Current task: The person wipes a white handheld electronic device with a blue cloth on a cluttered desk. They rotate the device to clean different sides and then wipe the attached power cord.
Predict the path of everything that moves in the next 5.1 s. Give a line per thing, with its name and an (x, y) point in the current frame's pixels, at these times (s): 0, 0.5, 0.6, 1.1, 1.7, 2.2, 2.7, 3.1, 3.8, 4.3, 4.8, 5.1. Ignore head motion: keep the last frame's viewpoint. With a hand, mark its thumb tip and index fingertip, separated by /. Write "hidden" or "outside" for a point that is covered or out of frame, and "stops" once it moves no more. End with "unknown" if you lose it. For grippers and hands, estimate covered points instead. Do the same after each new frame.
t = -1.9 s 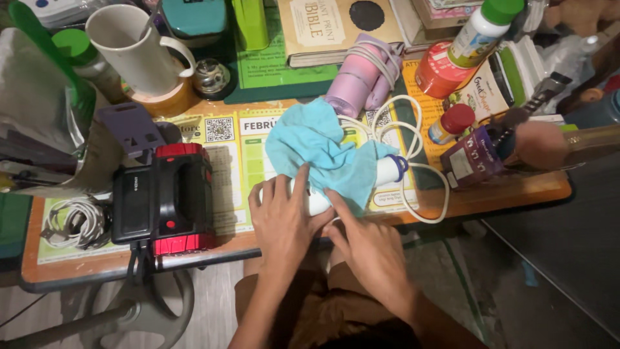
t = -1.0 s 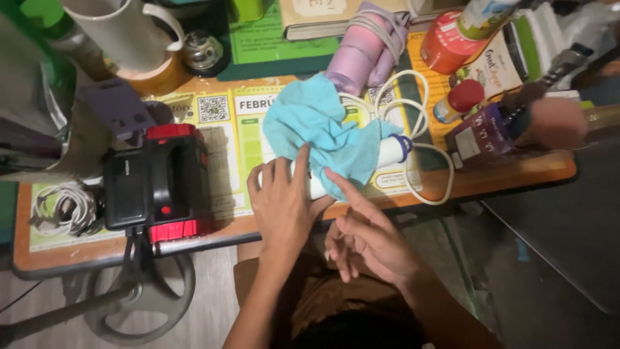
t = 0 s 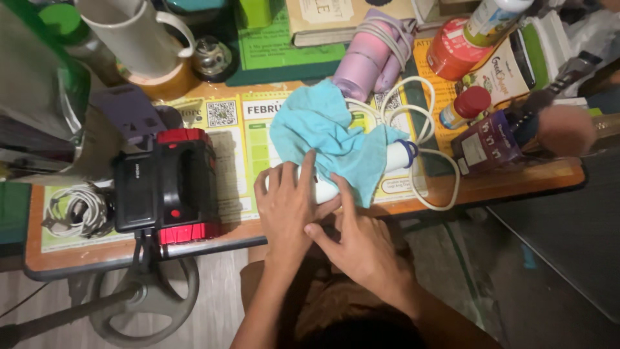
left hand: (339, 194)/(308, 148) (334, 194)/(320, 146) (336, 196)/(324, 149) (338, 195)/(321, 154) stops
right hand: (313, 228)/(341, 173) (305, 232)/(335, 174) (303, 231)/(334, 169) (305, 231)/(336, 172) (304, 229)/(334, 168) (302, 229)/(336, 172) (301, 231)/(336, 171) (309, 229)/(333, 177) (340, 226)/(330, 181) (308, 230)/(336, 174) (326, 218)/(329, 175) (323, 218)/(330, 178)

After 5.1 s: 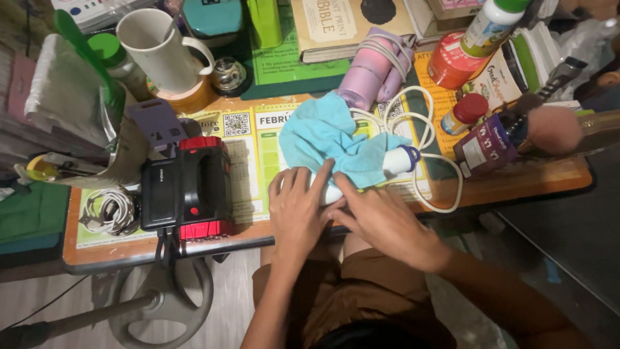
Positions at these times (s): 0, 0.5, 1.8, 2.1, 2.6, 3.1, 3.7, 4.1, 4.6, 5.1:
light blue cloth: (336, 142) (339, 140) (330, 146) (335, 147) (334, 145) (340, 140) (340, 144) (355, 129) (324, 136) (327, 136)
left hand: (344, 201)/(329, 159) (336, 211)/(317, 151) (298, 287)/(281, 264) (306, 323)/(285, 301) (299, 316)/(292, 311) (286, 232)/(283, 227) (325, 221)/(326, 209) (339, 184)/(325, 162) (349, 195)/(324, 166) (326, 172)/(322, 156)
right hand: (333, 217)/(339, 180) (333, 212)/(346, 180) (331, 221)/(343, 168) (333, 217)/(346, 166) (335, 220)/(345, 168) (339, 209)/(345, 166) (350, 183)/(348, 176) (407, 113)/(404, 116) (359, 166)/(358, 160) (346, 195)/(344, 170)

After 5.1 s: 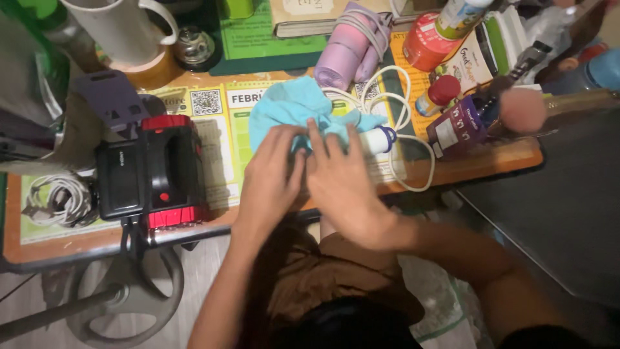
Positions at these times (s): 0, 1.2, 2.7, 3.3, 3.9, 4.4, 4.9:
white corded hair straightener: (323, 157) (325, 163) (327, 163) (331, 162) (334, 154) (313, 164) (302, 168)
light blue cloth: (302, 116) (311, 116) (374, 122) (362, 142) (363, 135) (346, 149) (351, 150)
left hand: (301, 154)/(297, 137) (321, 154)/(325, 137) (381, 150)/(383, 127) (302, 146)/(298, 150) (304, 141)/(297, 147) (287, 147)/(283, 144) (336, 165)/(327, 130)
right hand: (321, 178)/(319, 152) (364, 130)/(367, 120) (364, 153)/(379, 125) (347, 152)/(339, 130) (343, 152)/(345, 132) (324, 161)/(329, 138) (331, 170)/(331, 138)

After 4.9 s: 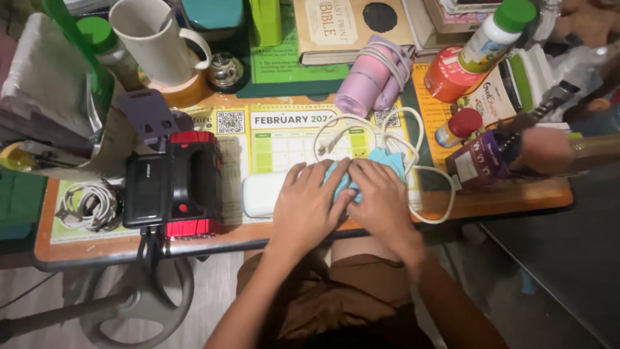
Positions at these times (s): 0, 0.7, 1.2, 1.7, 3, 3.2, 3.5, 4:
white corded hair straightener: (320, 192) (320, 189) (324, 190) (330, 193) (320, 183) (316, 181) (320, 180) (321, 179)
left hand: (352, 191)/(345, 157) (346, 181)/(338, 152) (353, 183)/(346, 156) (355, 187)/(347, 161) (329, 161)/(325, 147) (321, 155)/(316, 149) (328, 159)/(323, 160) (341, 166)/(331, 162)
right hand: (347, 195)/(349, 164) (427, 184)/(439, 145) (413, 166)/(423, 132) (418, 132)/(426, 101) (341, 188)/(343, 161) (352, 184)/(352, 158) (343, 186)/(344, 165) (358, 177)/(363, 145)

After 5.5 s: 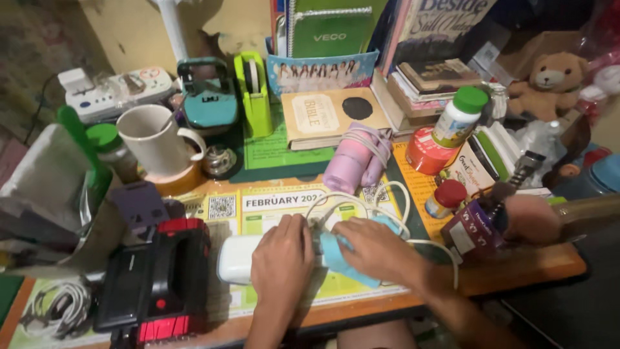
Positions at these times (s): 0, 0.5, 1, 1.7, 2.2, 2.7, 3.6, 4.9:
light blue cloth: (360, 249) (373, 231) (355, 235) (355, 238) (355, 238) (357, 234) (357, 245) (380, 221)
right hand: (343, 248)/(341, 237) (400, 220)/(382, 206) (325, 267)/(331, 237) (324, 251)/(330, 232) (325, 239)/(336, 232) (327, 269)/(332, 231) (343, 254)/(346, 230) (396, 230)/(399, 217)

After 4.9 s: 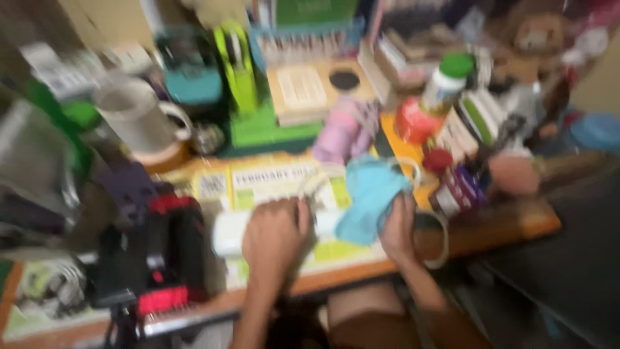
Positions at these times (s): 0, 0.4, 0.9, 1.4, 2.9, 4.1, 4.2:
white corded hair straightener: (294, 230) (294, 226) (293, 224) (292, 229) (289, 199) (289, 160) (289, 156)
light blue cloth: (370, 199) (470, 223) (376, 237) (372, 245) (397, 216) (351, 190) (351, 188)
left hand: (304, 204)/(296, 216) (302, 199)/(295, 211) (302, 200)/(294, 211) (304, 204)/(296, 216) (305, 211)/(298, 180) (305, 157)/(304, 133) (305, 157)/(302, 132)
right hand: (386, 207)/(389, 194) (429, 232)/(434, 210) (366, 238)/(370, 205) (369, 220)/(372, 211) (416, 208)/(406, 199) (342, 165)/(351, 158) (340, 166)/(346, 156)

